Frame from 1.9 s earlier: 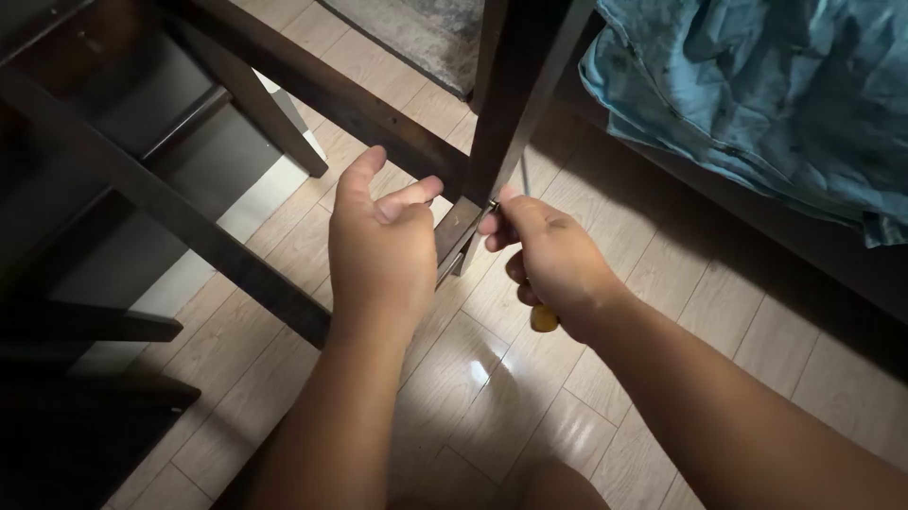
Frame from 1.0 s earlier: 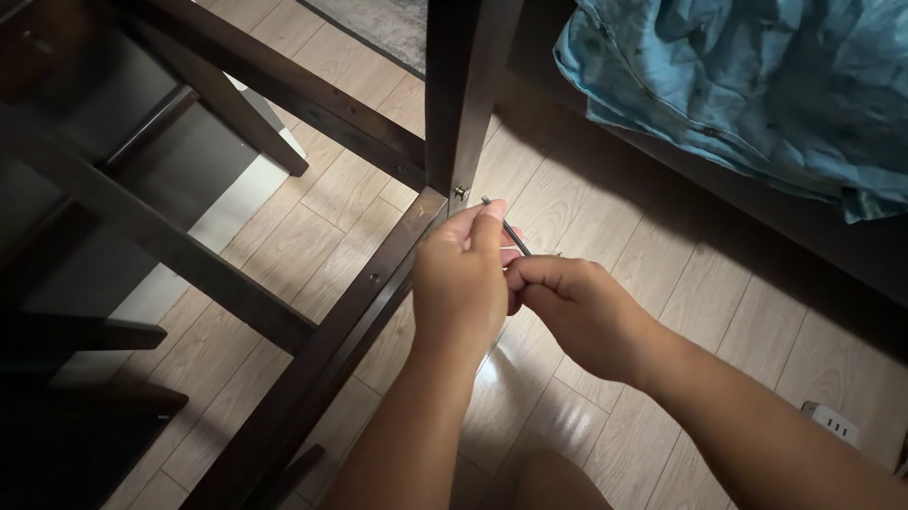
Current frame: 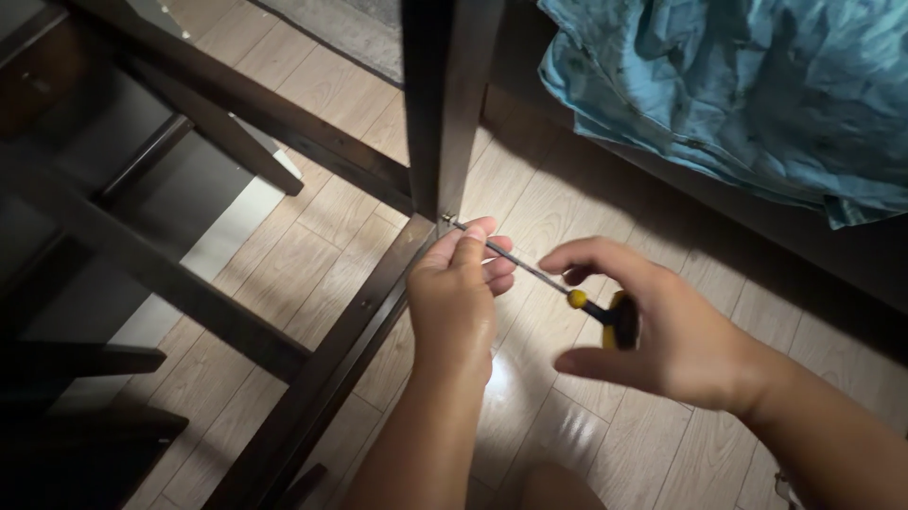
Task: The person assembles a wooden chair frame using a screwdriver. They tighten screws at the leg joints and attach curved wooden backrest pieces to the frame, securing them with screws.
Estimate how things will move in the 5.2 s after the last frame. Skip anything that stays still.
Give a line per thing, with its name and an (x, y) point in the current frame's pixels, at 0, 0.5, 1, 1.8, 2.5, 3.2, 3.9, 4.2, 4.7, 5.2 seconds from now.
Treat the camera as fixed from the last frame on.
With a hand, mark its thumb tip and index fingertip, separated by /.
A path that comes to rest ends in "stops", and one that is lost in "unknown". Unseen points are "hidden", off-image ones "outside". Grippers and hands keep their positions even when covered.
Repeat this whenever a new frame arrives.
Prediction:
yellow and black T-handle hex screwdriver: (556, 286) (564, 284) (553, 279) (545, 285) (547, 285) (550, 285) (562, 296) (563, 301) (560, 305) (620, 290)
left hand: (474, 227)/(495, 223) (479, 228)/(497, 226) (483, 221)/(498, 227) (484, 227)/(501, 233) (485, 231)/(499, 237) (485, 241)/(476, 223) (497, 249)/(489, 227) (497, 251)/(489, 231) (493, 256)/(487, 239) (554, 224)/(549, 208)
right hand: (557, 365)/(540, 272) (600, 344)/(591, 286) (624, 287)/(600, 285) (627, 296)/(606, 306) (596, 364)/(615, 281) (637, 294)/(593, 309) (615, 302)/(608, 292) (619, 296)/(599, 300) (617, 300)/(600, 306) (661, 319)/(651, 323)

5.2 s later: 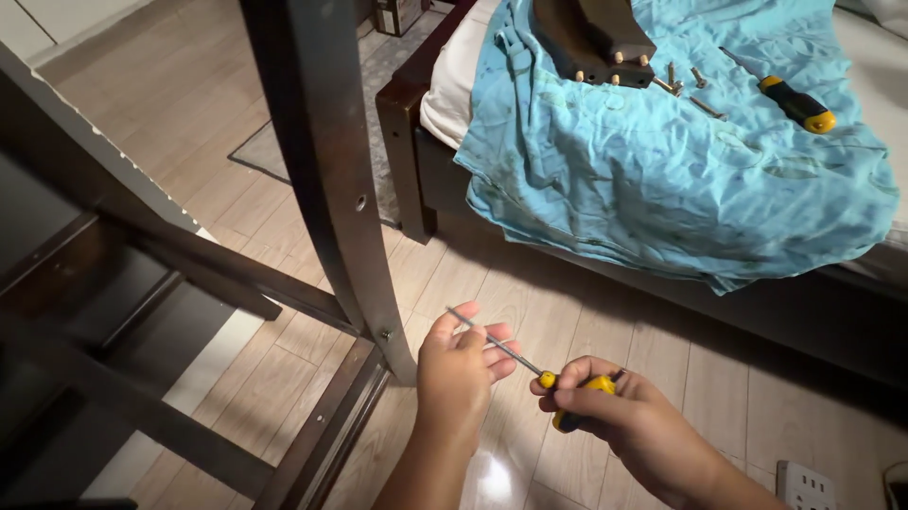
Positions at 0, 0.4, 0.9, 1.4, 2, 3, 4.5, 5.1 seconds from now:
yellow and black T-handle hex screwdriver: (533, 368) (622, 376) (693, 290) (736, 187) (704, 102) (777, 88) (562, 249) (478, 375)
metal bolt: (664, 86) (664, 86) (664, 86) (664, 86) (664, 86) (733, 76) (497, 221) (355, 348)
small silver barrel nut: hidden (653, 75) (653, 75) (653, 75) (653, 75) hidden (481, 229) (387, 352)
left hand: (474, 321)/(474, 307) (561, 306)/(571, 286) (609, 249)/(599, 245) (647, 147)/(645, 133) (674, 132)/(668, 100) (657, 108)/(651, 93) (490, 231)/(479, 214) (379, 374)/(381, 349)
right hand: (564, 389)/(562, 393) (680, 347)/(598, 351) (686, 289)/(648, 292) (715, 180)/(688, 185) (691, 98)/(683, 96) (740, 95)/(749, 111) (513, 250)/(518, 258) (410, 387)/(421, 378)

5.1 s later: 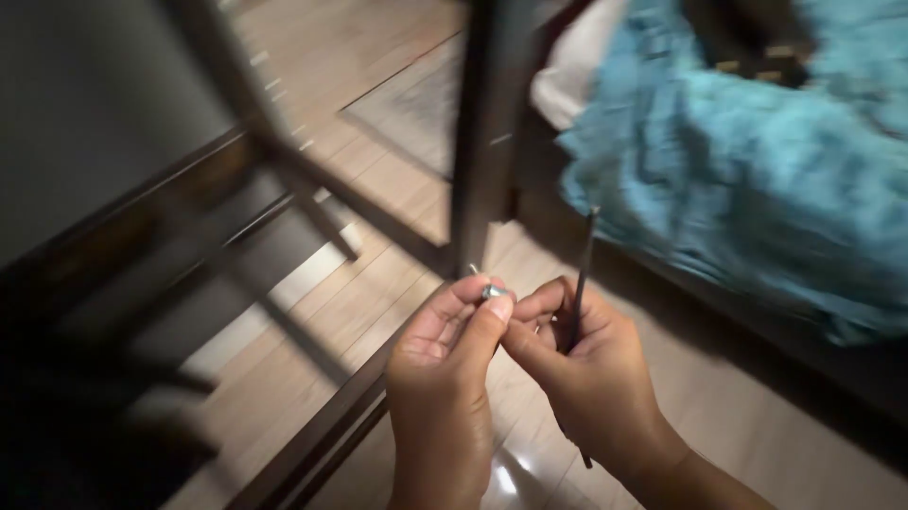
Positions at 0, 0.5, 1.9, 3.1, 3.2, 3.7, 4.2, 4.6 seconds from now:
yellow and black T-handle hex screwdriver: (573, 333) (357, 394) (196, 504) (201, 478) (184, 499) outside outside outside
metal bolt: (478, 276) (200, 431) outside outside outside outside outside outside
small silver barrel nut: (492, 293) (228, 432) outside outside outside outside outside outside
left hand: (493, 305)/(491, 288) (245, 439)/(238, 404) outside outside outside outside outside outside
right hand: (507, 330)/(516, 326) (277, 422)/(260, 396) outside outside outside outside outside outside

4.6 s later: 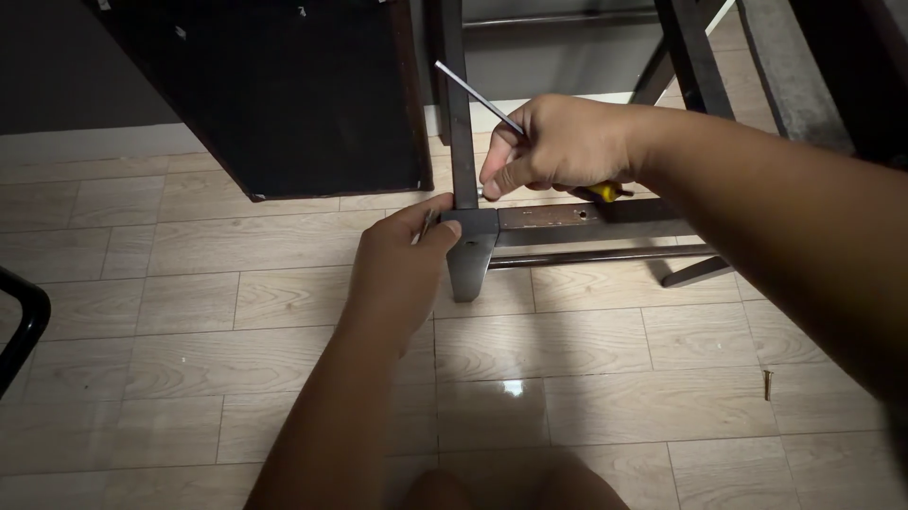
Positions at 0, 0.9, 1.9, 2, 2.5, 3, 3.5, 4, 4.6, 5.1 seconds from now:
yellow and black T-handle hex screwdriver: (536, 143) (524, 150) (529, 144) (526, 147) (523, 149) (524, 151) (523, 142) (511, 130) (506, 137) (506, 140)
metal bolt: (426, 225) (421, 233) (427, 230) (428, 228) hidden hidden hidden (432, 236) (467, 241) (466, 246)
left hand: (455, 222)/(459, 200) (451, 232)/(448, 205) (452, 230)/(453, 203) (454, 232)/(453, 204) (457, 228)/(454, 201) (456, 228)/(454, 201) (449, 230)/(448, 207) (435, 242)/(445, 220) (468, 248)/(425, 256) (465, 255)/(425, 261)
right hand: (489, 198)/(500, 189) (481, 205)/(493, 199) (484, 194)/(494, 192) (485, 199)/(492, 196) (487, 201)/(491, 190) (487, 208)/(495, 189) (498, 192)/(480, 162) (463, 175)/(483, 154) (463, 184)/(479, 149) (458, 192)/(480, 162)

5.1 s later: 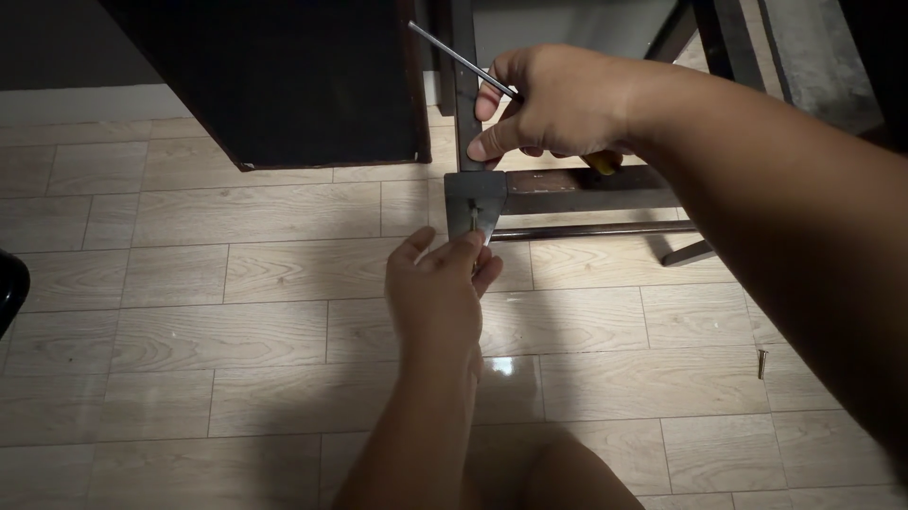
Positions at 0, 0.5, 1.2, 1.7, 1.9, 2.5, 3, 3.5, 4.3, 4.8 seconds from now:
yellow and black T-handle hex screwdriver: (522, 103) (527, 108) (527, 117) (534, 113) (530, 119) (525, 123) (529, 130) stops
metal bolt: (474, 221) (477, 228) (479, 225) (484, 229) (483, 231) (479, 235) (484, 242) stops
left hand: (474, 230)/(430, 236) (459, 226)/(487, 258) (475, 231)/(490, 239) (498, 236)/(485, 245) (479, 235)/(506, 251) (496, 245)/(487, 276) (480, 245)/(499, 259) (502, 251)/(514, 273) (506, 246)/(509, 268) (505, 242)/(498, 266)
right hand: (468, 161)/(492, 128) (466, 168)/(493, 137) (467, 172)/(497, 140) (480, 174)/(500, 139) (476, 182)/(501, 148) (474, 187)/(502, 157) (477, 192)/(504, 167) stops

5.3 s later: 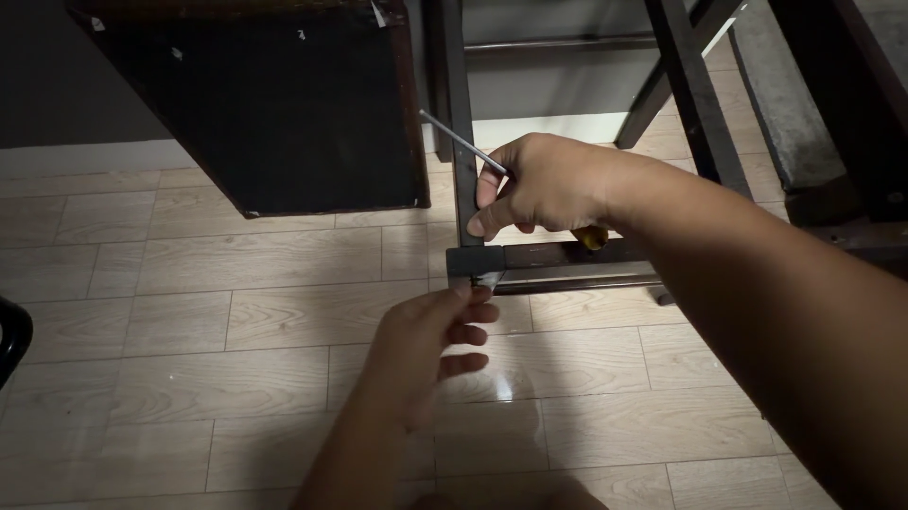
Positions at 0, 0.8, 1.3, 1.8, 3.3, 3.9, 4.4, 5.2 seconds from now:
yellow and black T-handle hex screwdriver: (515, 180) (520, 186) (550, 347) (517, 373) (498, 386) (490, 384) stops
metal bolt: (475, 283) (477, 288) (484, 248) (490, 248) (493, 267) (486, 275) (486, 277) hidden
left hand: (460, 288)/(484, 301) (476, 300)/(485, 316) (468, 268)/(498, 269) (494, 286)/(492, 281) (500, 291)/(510, 308) (494, 296)/(501, 317) (502, 300)/(498, 318) (492, 316)/(503, 328)
right hand: (467, 235)/(498, 217) (497, 197)/(524, 211) (539, 343)/(533, 339) (494, 346)/(478, 341) (494, 342)/(488, 363) (475, 385)/(509, 392) (491, 378)/(495, 388) unknown

